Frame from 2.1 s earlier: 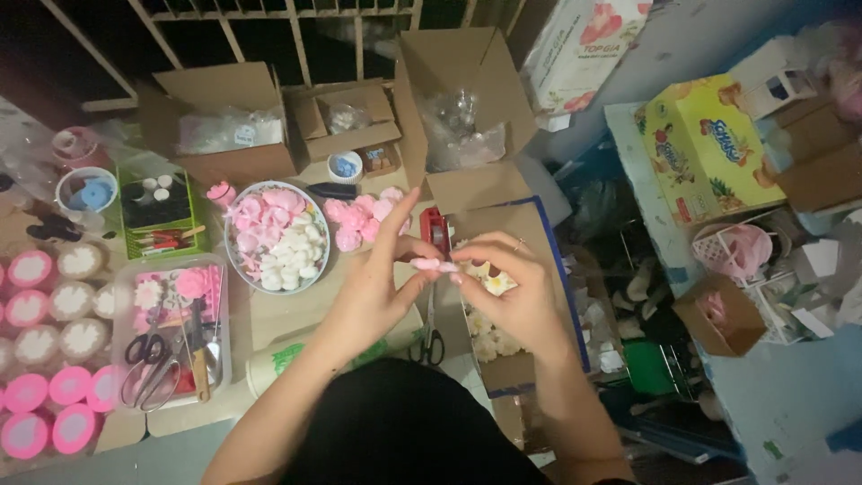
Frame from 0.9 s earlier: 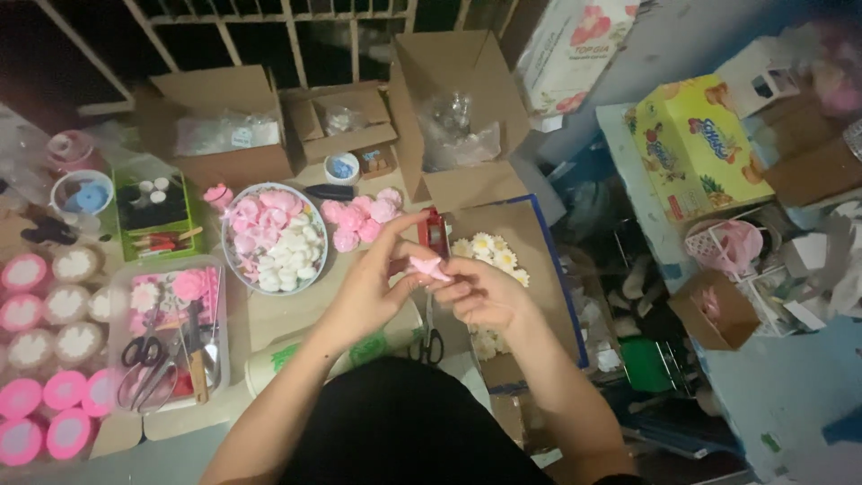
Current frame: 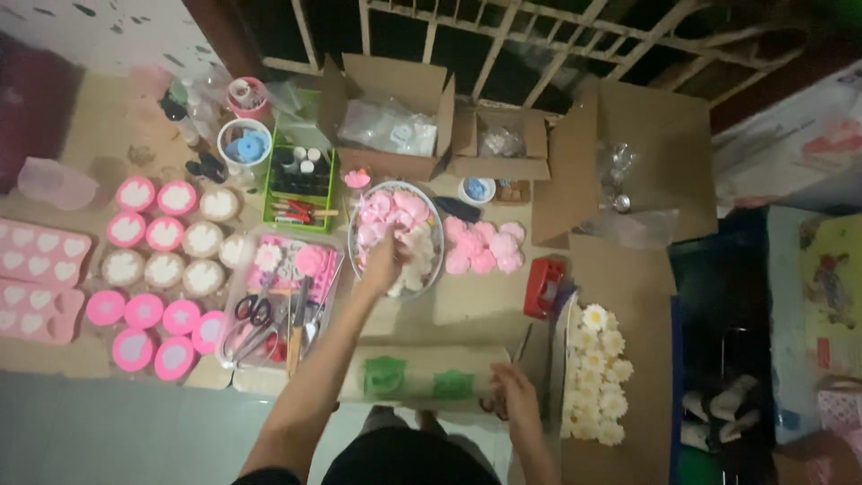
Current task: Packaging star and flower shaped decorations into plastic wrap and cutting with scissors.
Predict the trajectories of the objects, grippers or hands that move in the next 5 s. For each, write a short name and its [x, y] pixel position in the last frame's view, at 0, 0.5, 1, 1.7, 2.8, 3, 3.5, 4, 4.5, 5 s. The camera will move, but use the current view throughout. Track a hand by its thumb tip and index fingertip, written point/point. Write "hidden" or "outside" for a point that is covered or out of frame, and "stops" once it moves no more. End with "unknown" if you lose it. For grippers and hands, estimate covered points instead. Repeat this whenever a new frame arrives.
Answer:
pink star decoration: [456, 300] [404, 249] [360, 207] stops
roll of plastic wrap with green print: [424, 376] [424, 376] [429, 366] [423, 354] [423, 354] [422, 356] [422, 360] [418, 374] [404, 372] [407, 367]
left hand: [411, 255]/[403, 227] [387, 224]/[383, 191] [341, 304]/[339, 298] [351, 347]/[336, 325] [433, 333]/[432, 331] [433, 330]/[435, 326] [441, 337]/[443, 335] [443, 366]/[445, 355] [439, 382]/[447, 368] [446, 377]/[452, 367]
right hand: [501, 370]/[492, 367] [520, 391]/[520, 384] [506, 348]/[510, 350] [492, 326]/[485, 325] [493, 333]/[480, 338] [483, 367]/[484, 352] [485, 353]/[474, 358] [443, 296]/[448, 289] [359, 264]/[367, 253] [354, 270]/[362, 261]

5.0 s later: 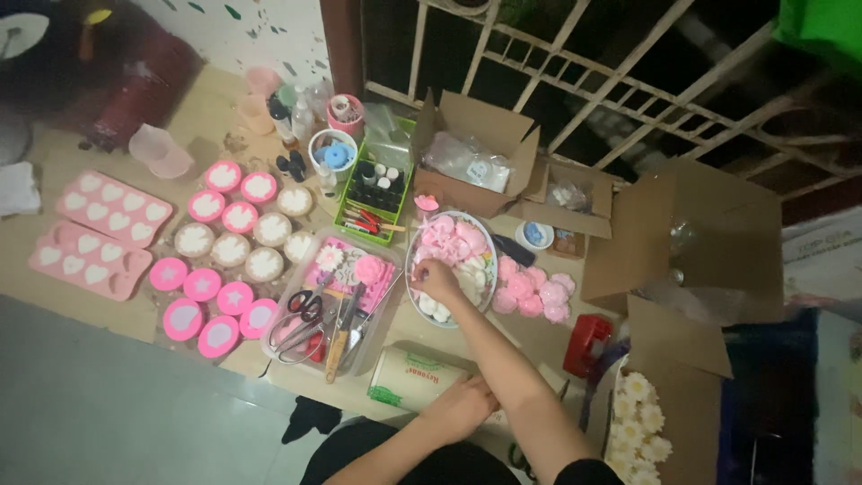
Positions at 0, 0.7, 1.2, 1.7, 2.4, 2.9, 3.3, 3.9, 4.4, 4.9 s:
pink star decoration: hidden hidden [498, 320] [491, 356] [491, 355] [490, 351] [489, 350] [498, 351] [496, 363] [496, 368]
roll of plastic wrap with green print: [451, 391] [459, 398] [493, 389] stops
black-handled scissors: [531, 447] [531, 447] [531, 447] [531, 447] [531, 447] [531, 447] [531, 447] [531, 447] [553, 453] outside
left hand: [491, 410]/[497, 402] [487, 414]/[492, 400] [488, 351]/[491, 345] [495, 336]/[497, 330] [492, 330]/[502, 331] [486, 344]/[493, 334] [485, 345]/[489, 341] [494, 360]/[495, 352] [503, 361]/[498, 363] [500, 364]/[501, 363]
right hand: [408, 284]/[418, 278] [419, 275]/[420, 267] [502, 314]/[496, 311] [500, 349]/[491, 340] [493, 364]/[488, 344] [492, 362]/[496, 337] [489, 359]/[494, 347] [494, 363]/[504, 352] [535, 468]/[555, 469] outside

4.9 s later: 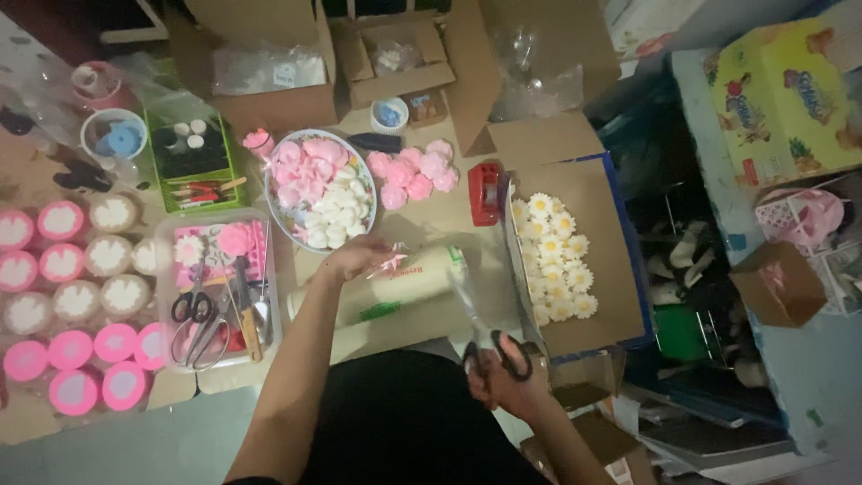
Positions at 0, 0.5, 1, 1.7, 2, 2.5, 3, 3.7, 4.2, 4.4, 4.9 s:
pink star decoration: [393, 261] [392, 258] [390, 249] [387, 243] [387, 238] [389, 193] [422, 178] [438, 204] [443, 225] [443, 233] [439, 263]
black-handled scissors: [483, 334] [433, 295] [463, 281] [434, 287] [422, 290] [421, 291] [487, 292] [473, 306] stops
left hand: [394, 256]/[397, 254] [393, 256]/[396, 257] [388, 258]/[390, 248] [388, 247]/[390, 244] [384, 244]/[387, 238] [380, 202]/[382, 197] [409, 178]/[433, 158] [424, 204]/[434, 192] [429, 223]/[439, 217] [427, 235]/[427, 218] [427, 259]/[428, 251]
right hand: [508, 334]/[493, 370] [441, 291]/[431, 317] [471, 307]/[492, 274] [442, 313]/[454, 284] [428, 312]/[442, 291] [429, 311]/[437, 302] [478, 298]/[494, 299] [481, 233]/[460, 215] [455, 227]/[456, 211] [442, 233]/[449, 225] [436, 240]/[448, 227]

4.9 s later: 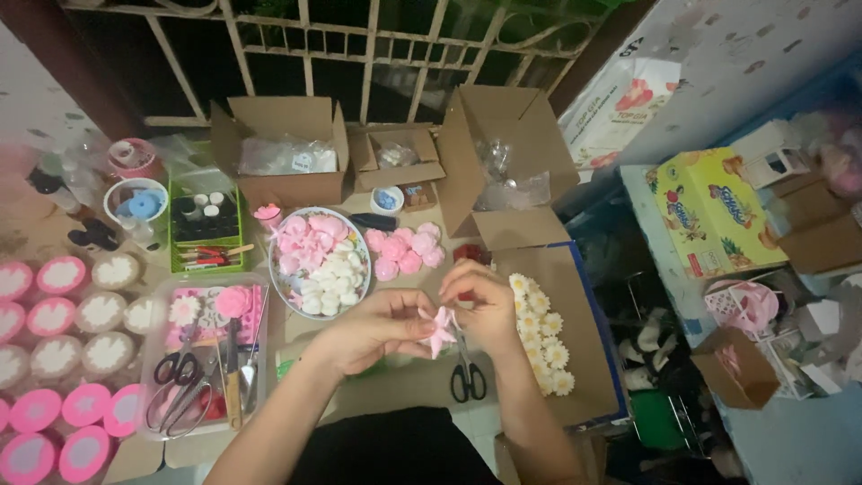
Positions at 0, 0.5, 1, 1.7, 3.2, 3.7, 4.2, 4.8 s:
pink star decoration: [439, 330] [434, 313] [432, 331] [428, 320] [419, 277] [428, 291] [426, 303] [424, 299]
left hand: [430, 325]/[429, 319] [427, 322]/[422, 295] [427, 346]/[431, 328] [425, 329]/[426, 313] [426, 291]/[407, 241] [438, 306]/[415, 241] [435, 315]/[427, 262] [421, 314]/[426, 260]
right hand: [436, 309]/[447, 298] [473, 300]/[456, 292] [461, 301]/[465, 300] [451, 295]/[454, 300] [436, 297]/[437, 296] [453, 295]/[452, 267] [445, 270]/[444, 270] [432, 293]/[418, 280]

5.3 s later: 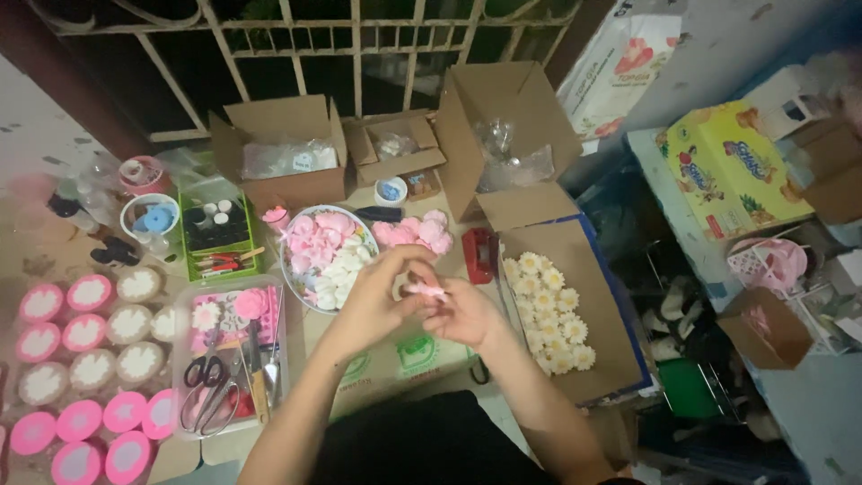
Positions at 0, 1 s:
left hand: [431, 300]/[430, 258] [297, 253]/[285, 244]
right hand: [432, 280]/[414, 273] [503, 337]/[499, 332]

